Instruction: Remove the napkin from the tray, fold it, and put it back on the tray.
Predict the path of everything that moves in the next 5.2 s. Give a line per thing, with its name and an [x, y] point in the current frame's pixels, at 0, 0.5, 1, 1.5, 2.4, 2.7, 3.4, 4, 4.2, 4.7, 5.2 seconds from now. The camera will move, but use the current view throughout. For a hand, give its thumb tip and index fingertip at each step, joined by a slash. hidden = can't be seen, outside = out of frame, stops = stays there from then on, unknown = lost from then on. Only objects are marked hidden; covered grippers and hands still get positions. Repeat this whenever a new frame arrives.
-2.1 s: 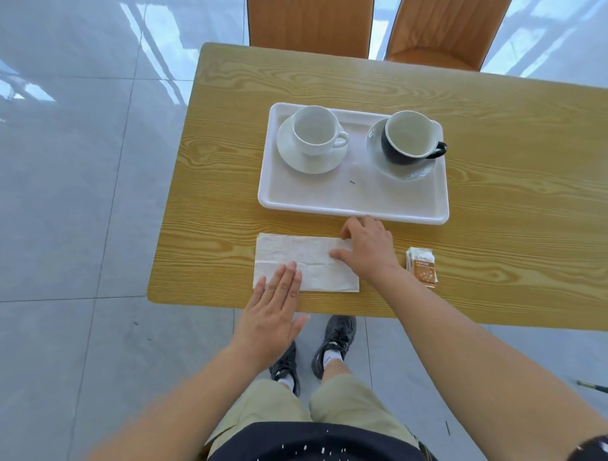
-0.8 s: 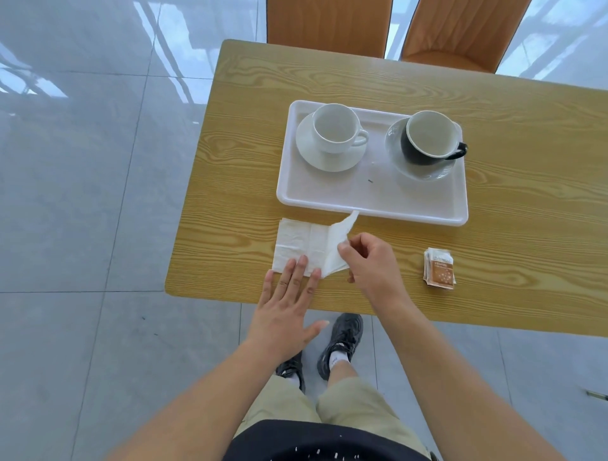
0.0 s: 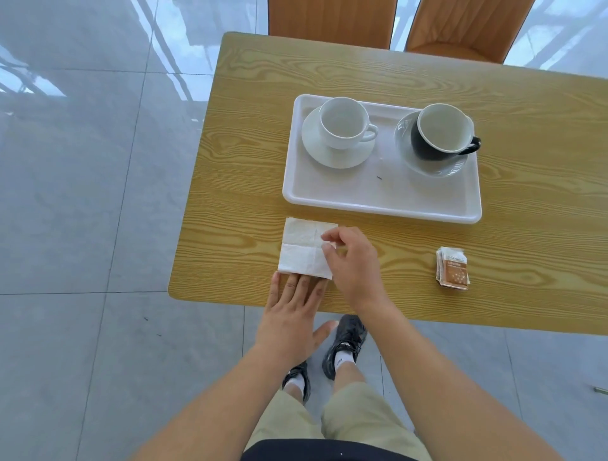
white paper napkin: [308, 248] [308, 247] [312, 247] [309, 250] [309, 281] [311, 279] [310, 277] stops
left hand: [336, 318]/[321, 272] [335, 316]/[323, 270] [306, 265]/[307, 244] [295, 263]/[290, 224] [291, 314]/[286, 262] [284, 310]/[294, 288] [291, 275]/[286, 256] [292, 276]/[286, 253] [289, 281]/[288, 257] [279, 284]/[290, 262] [279, 270]/[282, 252]
right hand: [326, 244]/[321, 239] [330, 257]/[329, 228] [328, 257]/[334, 226] [324, 261]/[333, 227] [324, 304]/[329, 264] [333, 311]/[328, 281] [331, 279]/[333, 275] [331, 269]/[337, 266] [331, 264]/[336, 258] [332, 260]/[335, 263] [335, 249]/[341, 239]

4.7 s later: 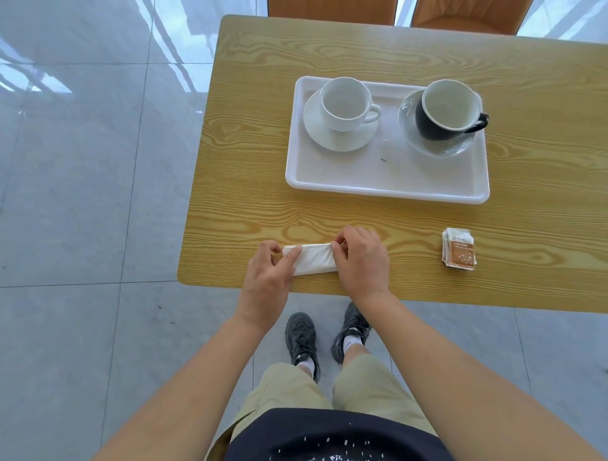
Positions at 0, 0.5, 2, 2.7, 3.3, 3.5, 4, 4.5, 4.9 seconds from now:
white paper napkin: [312, 259] [314, 258] [309, 256] [308, 259] [336, 258] [357, 252] [418, 224] [409, 177] [362, 150]
left hand: [285, 269]/[295, 247] [285, 255]/[287, 237] [287, 235]/[284, 223] [286, 251]/[282, 248] [315, 254]/[306, 250] [337, 243]/[331, 225] [399, 213]/[388, 176] [388, 164]/[381, 132] [341, 136]/[338, 118]
right hand: [336, 244]/[339, 246] [340, 233]/[346, 223] [327, 239]/[326, 229] [319, 247]/[324, 239] [362, 246]/[367, 237] [385, 239]/[381, 218] [444, 212]/[439, 200] [440, 169]/[431, 164] [385, 151]/[385, 146]

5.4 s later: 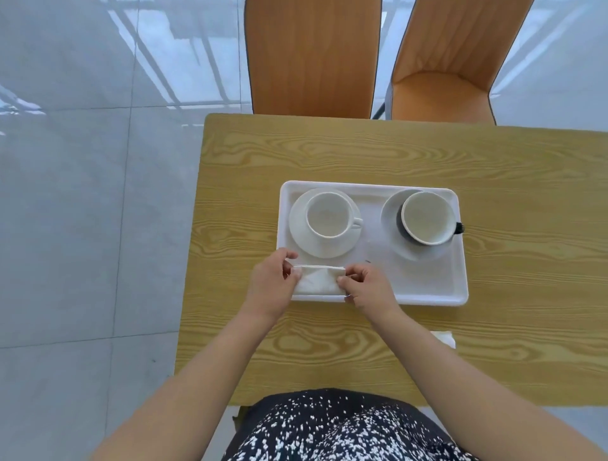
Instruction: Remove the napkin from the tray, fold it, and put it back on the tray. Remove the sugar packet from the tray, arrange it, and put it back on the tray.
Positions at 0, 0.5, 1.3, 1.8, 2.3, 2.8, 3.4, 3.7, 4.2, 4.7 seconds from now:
orange and white sugar packet: [444, 339] [444, 339] [444, 339] [444, 339] [431, 347] [452, 350] [423, 365] [421, 370] [410, 382] [413, 374]
white sugar packet: hidden hidden hidden hidden hidden [437, 354] [443, 357] [445, 359] [451, 362] [437, 350]
left hand: [297, 270]/[297, 257] [293, 276]/[291, 252] [293, 285]/[295, 273] [388, 344]/[377, 328] [435, 373]/[431, 361] [427, 362]/[427, 358] [420, 334]/[443, 356] [423, 337]/[448, 362] [429, 385]/[432, 377] [437, 378]/[435, 366]
right hand: [339, 281]/[340, 285] [331, 274]/[336, 275] [340, 279]/[347, 274] [432, 332]/[433, 324] [438, 350]/[457, 348] [450, 348]/[471, 359] [437, 378]/[442, 382] [429, 378]/[448, 383] [446, 367]/[462, 377] [437, 348]/[452, 349]

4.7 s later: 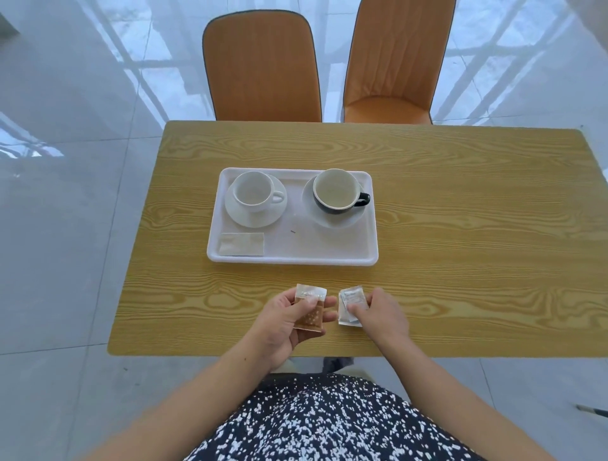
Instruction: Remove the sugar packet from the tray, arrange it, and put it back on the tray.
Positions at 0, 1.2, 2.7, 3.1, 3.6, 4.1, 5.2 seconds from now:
orange and white sugar packet: [310, 308] [323, 299] hidden hidden hidden hidden hidden
white sugar packet: [351, 305] [327, 276] [299, 304] [300, 306] [312, 298] hidden hidden
white sugar packet: hidden [346, 313] [350, 308] [362, 313] [348, 277] [316, 291] [304, 305]
white sugar packet: hidden hidden hidden [338, 314] [338, 314] [338, 314] [350, 306]
left hand: [317, 299]/[323, 296] [308, 264]/[332, 268] [294, 298]/[306, 290] [295, 300]/[307, 293] [304, 288]/[319, 286] [301, 272]/[323, 278] [302, 296]/[314, 293]
right hand: [351, 302]/[366, 304] [330, 274]/[339, 283] [347, 302]/[367, 310] [364, 307]/[376, 318] [350, 274]/[355, 285] [319, 282]/[331, 293] [344, 302]/[369, 308]

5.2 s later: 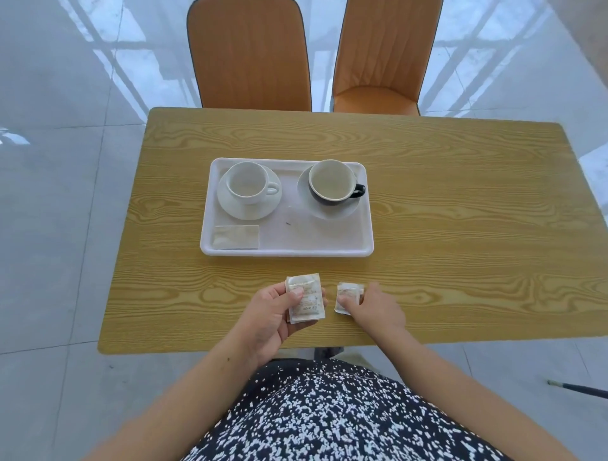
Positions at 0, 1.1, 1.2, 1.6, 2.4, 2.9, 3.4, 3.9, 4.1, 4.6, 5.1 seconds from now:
white sugar packet: [306, 298] [317, 281] [318, 284] hidden hidden hidden hidden hidden hidden hidden hidden
white sugar packet: [349, 298] [347, 264] [337, 265] [319, 283] [304, 293] [301, 300] [308, 287] hidden hidden hidden hidden
orange and white sugar packet: hidden [363, 307] [363, 307] [361, 305] [360, 302] [363, 304] [349, 264] [310, 276] [313, 278] [325, 281] [358, 281]
left hand: [304, 289]/[315, 286] [310, 270]/[326, 268] [310, 265]/[329, 265] [304, 259]/[327, 265] [296, 284]/[308, 279] [295, 292]/[305, 285] [300, 275]/[316, 273] [292, 259]/[315, 264] [291, 257]/[317, 261] [320, 267]/[337, 262] [359, 271]/[369, 268]
right hand: [342, 294]/[366, 299] [347, 261]/[356, 271] [337, 262]/[346, 271] [320, 277]/[333, 284] [362, 292]/[379, 289] [366, 300]/[376, 303] [350, 261]/[359, 267] [313, 271]/[326, 274] [315, 275]/[328, 279] [326, 273]/[331, 285] [362, 275]/[352, 278]

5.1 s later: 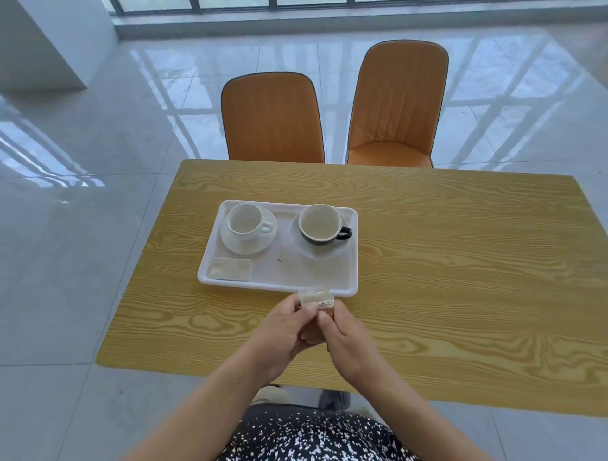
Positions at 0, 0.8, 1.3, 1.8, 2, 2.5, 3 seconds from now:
orange and white sugar packet: [315, 315] [325, 312] [313, 288] [314, 280] [315, 276] stops
left hand: [317, 304]/[329, 303] [339, 312]/[353, 316] [314, 284]/[321, 282] [309, 273]/[318, 274] [308, 275]/[311, 272] [309, 273]/[305, 269] [295, 269]/[288, 255]
right hand: [319, 308]/[312, 312] [319, 343]/[316, 260] [321, 290]/[323, 291] [321, 280]/[319, 283] [321, 276]/[323, 279] [327, 272]/[331, 274] [330, 264]/[336, 262]

